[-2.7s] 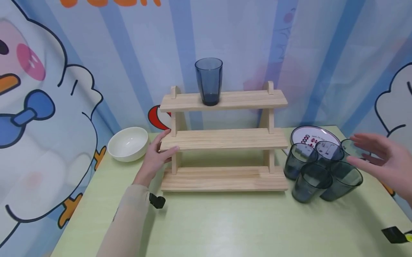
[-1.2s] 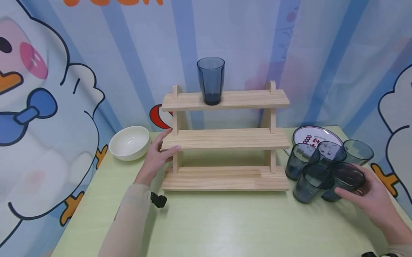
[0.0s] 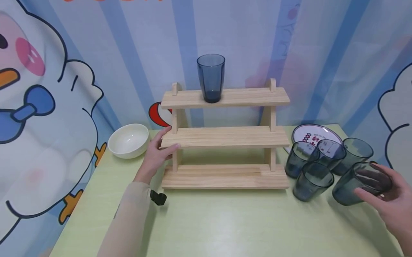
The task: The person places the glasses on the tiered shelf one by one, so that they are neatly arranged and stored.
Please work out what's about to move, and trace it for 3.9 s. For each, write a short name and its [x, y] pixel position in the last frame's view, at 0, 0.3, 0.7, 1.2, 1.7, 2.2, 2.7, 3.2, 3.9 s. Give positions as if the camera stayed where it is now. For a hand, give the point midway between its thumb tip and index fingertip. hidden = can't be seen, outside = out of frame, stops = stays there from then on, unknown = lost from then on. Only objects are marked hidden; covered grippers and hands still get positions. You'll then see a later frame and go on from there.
dark blue-gray drinking glass: [360, 184] [371, 179] [373, 165] [344, 142] [313, 121] [284, 96] [263, 84] [253, 79] [248, 76]
right hand: [352, 170] [363, 165] [367, 150] [337, 128] [302, 110] [277, 87] [257, 75] [248, 69] [243, 67]

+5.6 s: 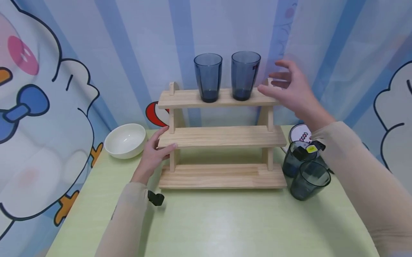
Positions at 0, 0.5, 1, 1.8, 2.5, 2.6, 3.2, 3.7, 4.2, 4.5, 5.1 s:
dark blue-gray drinking glass: [309, 181] [309, 181] [309, 181] [309, 181] [309, 181] [309, 181] [310, 181] [310, 182] [314, 183] [313, 179] [295, 165]
right hand: [261, 77] [283, 93] [298, 122] [304, 158] [303, 166] [303, 167] [301, 170] [301, 170] [304, 169] [304, 166] [287, 152]

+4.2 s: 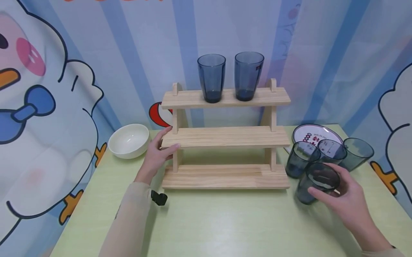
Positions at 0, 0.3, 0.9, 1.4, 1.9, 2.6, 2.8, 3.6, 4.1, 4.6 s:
dark blue-gray drinking glass: [317, 183] [317, 180] [298, 165] [275, 146] [248, 136] [228, 125] [223, 123] [216, 119] stops
right hand: [307, 170] [307, 166] [290, 152] [268, 136] [243, 125] [224, 114] [219, 113] [212, 110] stops

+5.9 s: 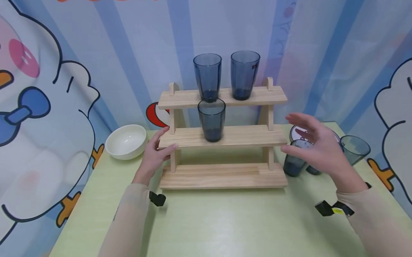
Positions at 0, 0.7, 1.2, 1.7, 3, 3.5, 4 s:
dark blue-gray drinking glass: [353, 151] [353, 151] [353, 151] [350, 154] [364, 158] [375, 146] [353, 134]
right hand: [278, 131] [338, 132] [341, 140] [338, 142] [356, 148] [371, 136] [344, 124]

